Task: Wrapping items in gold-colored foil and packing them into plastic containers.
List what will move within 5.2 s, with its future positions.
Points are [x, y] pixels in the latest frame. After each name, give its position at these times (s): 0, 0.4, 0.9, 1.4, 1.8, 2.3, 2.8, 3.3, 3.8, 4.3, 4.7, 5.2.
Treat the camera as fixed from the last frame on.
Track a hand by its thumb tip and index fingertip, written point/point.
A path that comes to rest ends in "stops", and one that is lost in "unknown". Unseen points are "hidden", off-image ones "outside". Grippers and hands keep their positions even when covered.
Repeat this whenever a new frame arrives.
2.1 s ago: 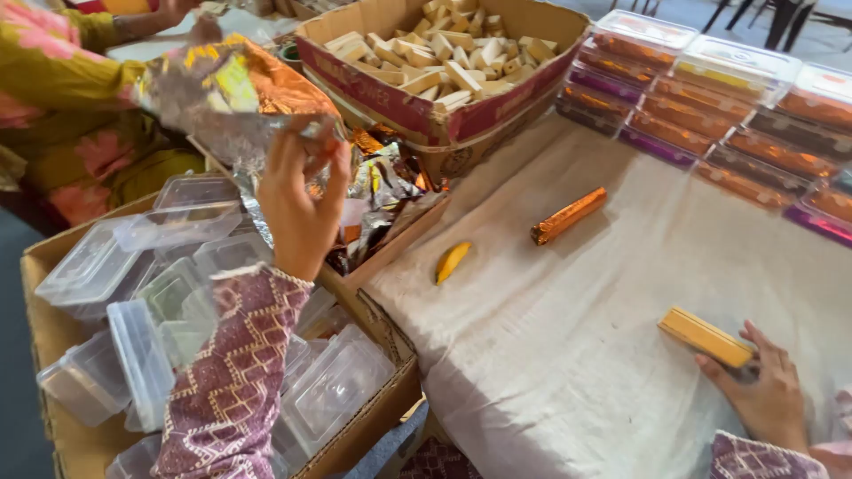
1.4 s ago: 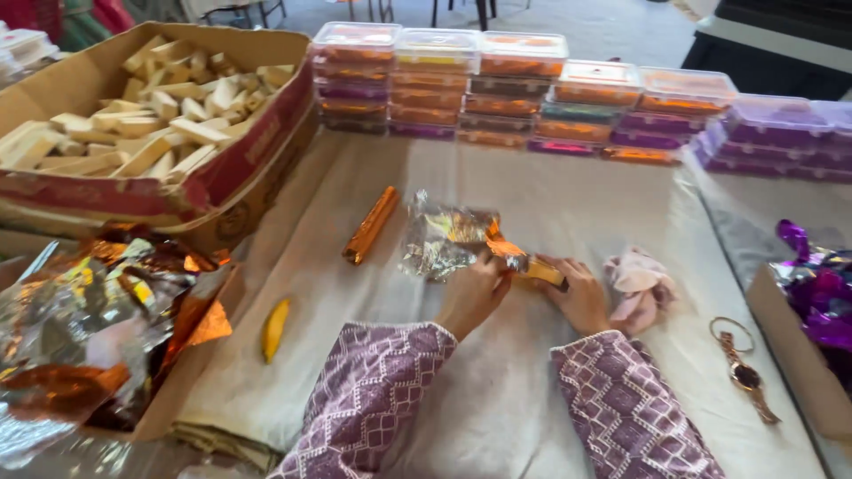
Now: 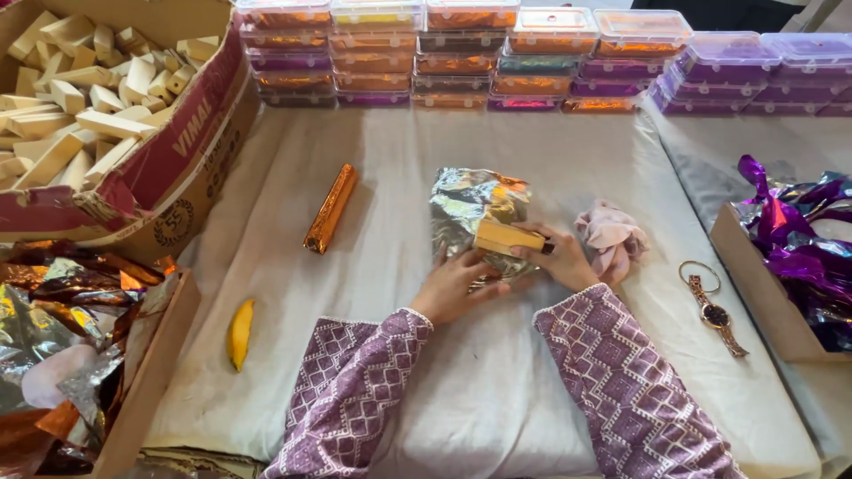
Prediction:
orange and silver foil sheet: [477, 213] [474, 227] [478, 225] [482, 238] [475, 223] [475, 226] [474, 228] [476, 228] stops
bundle of wooden blocks: [509, 241] [502, 247] [493, 257] [486, 261] [487, 263] [486, 265] [487, 263] [487, 256] hidden hidden hidden hidden
left hand: [503, 292]/[496, 276] [468, 275]/[458, 235] [471, 280]/[466, 235] [472, 274]/[466, 249] [470, 275]/[469, 250] [477, 296]/[481, 252] [472, 284]/[481, 258] [473, 273]/[477, 253] [474, 267]/[474, 255] [483, 283]/[482, 262] [478, 279]/[484, 258] [479, 277]/[481, 253]
right hand: [513, 252]/[515, 226] [510, 257]/[511, 228] [500, 271]/[500, 236] [498, 268]/[497, 244] [500, 268]/[498, 248] [501, 267]/[496, 248] [499, 268]/[496, 248] [499, 269]/[495, 243] [501, 258]/[495, 251] [502, 255]/[499, 250] [510, 239]/[508, 228] [493, 274]/[491, 252]

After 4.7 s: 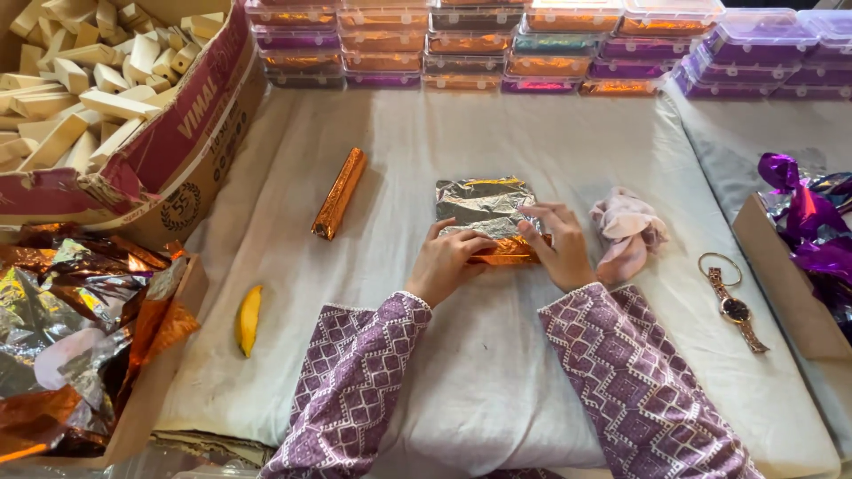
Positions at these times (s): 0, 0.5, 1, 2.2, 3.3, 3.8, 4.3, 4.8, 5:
left hand: [486, 267]/[493, 246] [487, 265]/[490, 241] [482, 264]/[489, 236] [483, 270]/[481, 239] [482, 264]/[472, 239] [479, 260]/[463, 236] [469, 254]/[455, 224] [468, 250]/[458, 235] [469, 250]/[456, 235]
right hand: [520, 226]/[518, 215] [502, 262]/[500, 239] [505, 264]/[501, 238] [504, 266]/[505, 237] [509, 262]/[516, 231] [509, 258]/[519, 231] [508, 255]/[521, 226] stops

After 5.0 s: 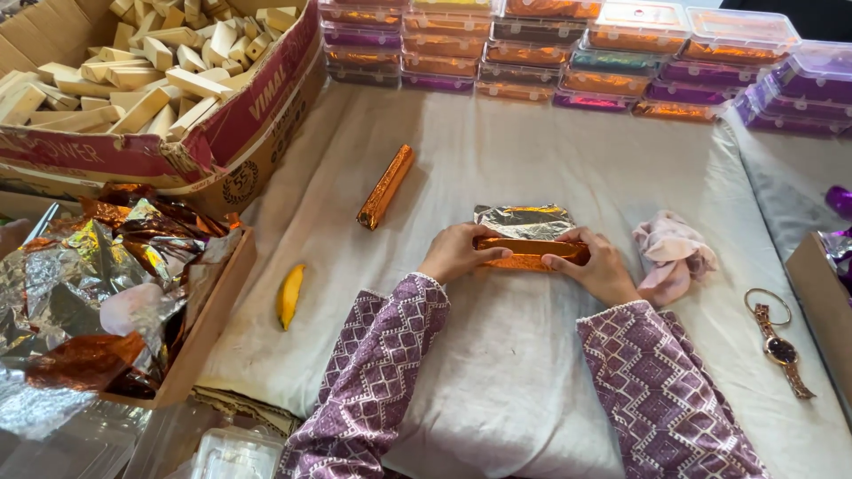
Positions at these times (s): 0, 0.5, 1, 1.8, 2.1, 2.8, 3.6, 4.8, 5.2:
left hand: [509, 255]/[497, 239] [507, 254]/[492, 243] [492, 220]/[472, 201] [514, 242]/[463, 191] [512, 241]/[469, 191] [512, 238]/[505, 227] [500, 251]/[510, 241] stops
right hand: [547, 261]/[563, 240] [547, 260]/[563, 239] [547, 259]/[563, 239] [544, 262]/[562, 239] [546, 257]/[570, 215] [558, 255]/[585, 201] [568, 262]/[556, 239] [554, 255]/[553, 243] [562, 246]/[559, 234]

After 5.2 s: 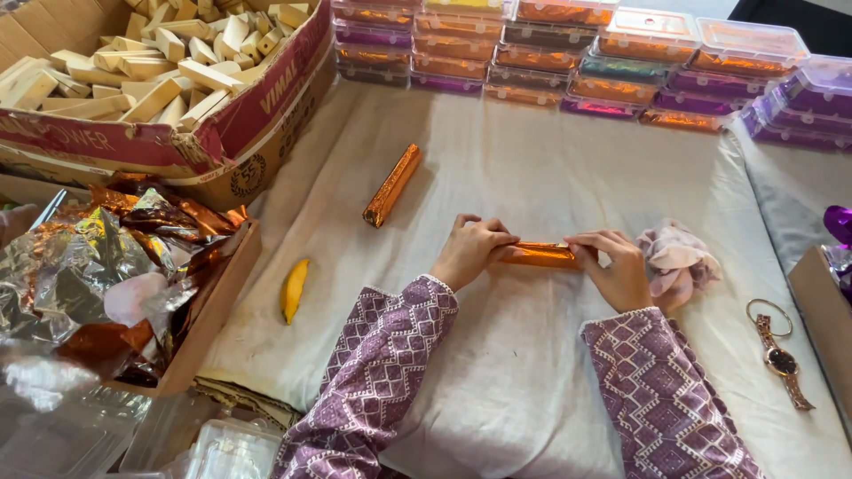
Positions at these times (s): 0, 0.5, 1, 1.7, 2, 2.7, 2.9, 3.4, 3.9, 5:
orange and silver foil sheet: [538, 254] [537, 257] [537, 255] [531, 220] [441, 177] [418, 179] [419, 177] [418, 179] [418, 179] [406, 190]
pink cloth: [679, 262] [679, 262] [679, 262] [679, 262] [679, 262] [679, 262] [679, 262] [679, 262] [674, 245] [553, 252]
left hand: [515, 249]/[516, 242] [514, 247]/[515, 243] [527, 255]/[525, 235] [505, 228]/[508, 220] [432, 191]/[427, 184] [409, 196]/[402, 192] [411, 195]/[401, 191] [410, 195]/[399, 193] [410, 195]/[398, 193] [493, 236]/[488, 232]
right hand: [572, 249]/[570, 237] [558, 260]/[560, 240] [561, 257]/[561, 246] [562, 244]/[561, 231] [559, 253]/[553, 239] [558, 256]/[552, 247] [558, 256]/[553, 246] [568, 252]/[564, 240] [660, 259]/[663, 239] [562, 263]/[556, 257]

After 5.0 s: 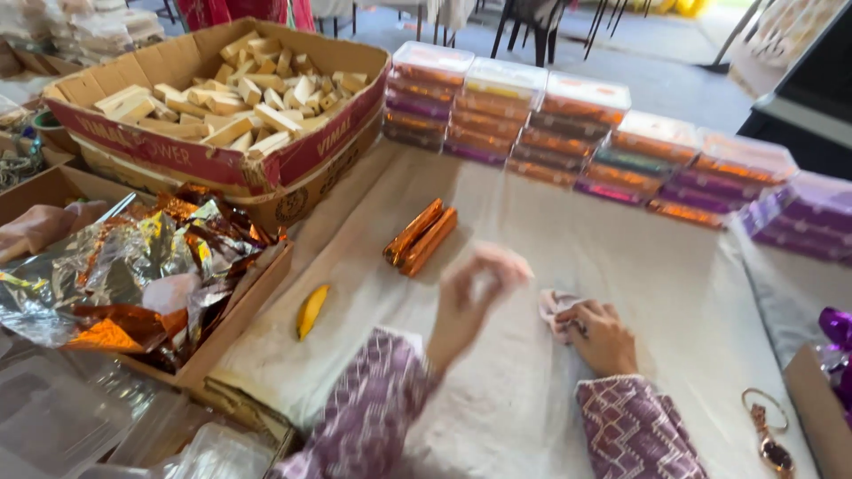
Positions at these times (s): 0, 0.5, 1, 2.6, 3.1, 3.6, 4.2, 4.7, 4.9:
pink cloth: [562, 313] [559, 313] [557, 309] hidden [558, 305] [558, 302] [570, 304] [642, 287] [621, 281]
clear plastic container with hinged lid: hidden outside outside outside outside [22, 349] [487, 331] [542, 307] [532, 296]

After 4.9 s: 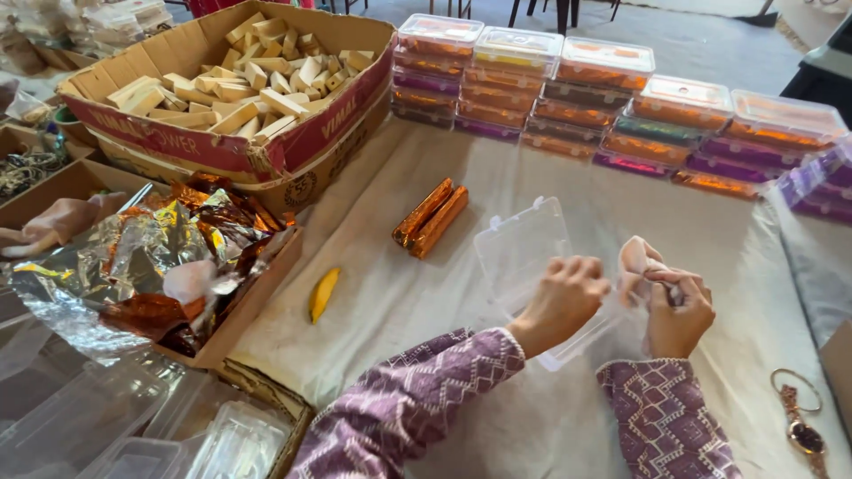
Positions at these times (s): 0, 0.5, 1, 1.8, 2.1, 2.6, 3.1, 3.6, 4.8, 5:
pink cloth: [642, 273] [582, 292] [580, 298] [554, 302] [568, 290] [552, 284] [565, 299] [559, 283] [574, 293] [580, 298]
clear plastic container with hinged lid: [546, 286] [569, 270] [585, 269] [594, 273] [592, 271] [595, 270] stops
left hand: [596, 308]/[604, 282] [579, 318]/[569, 285] [568, 343]/[565, 261] [556, 330]/[556, 257] [556, 331]/[549, 250] [553, 320]/[543, 243] [558, 328]/[546, 245] [554, 324]/[546, 248] [560, 330]/[546, 246] [561, 329]/[545, 246]
right hand: [660, 286]/[654, 279] [589, 301]/[585, 294] [585, 299]/[585, 292] [547, 308]/[549, 305] [561, 287]/[567, 287] [523, 303]/[534, 288] [538, 304]/[555, 312] [532, 300]/[539, 281] [572, 285]/[583, 295] [581, 276]/[595, 294]

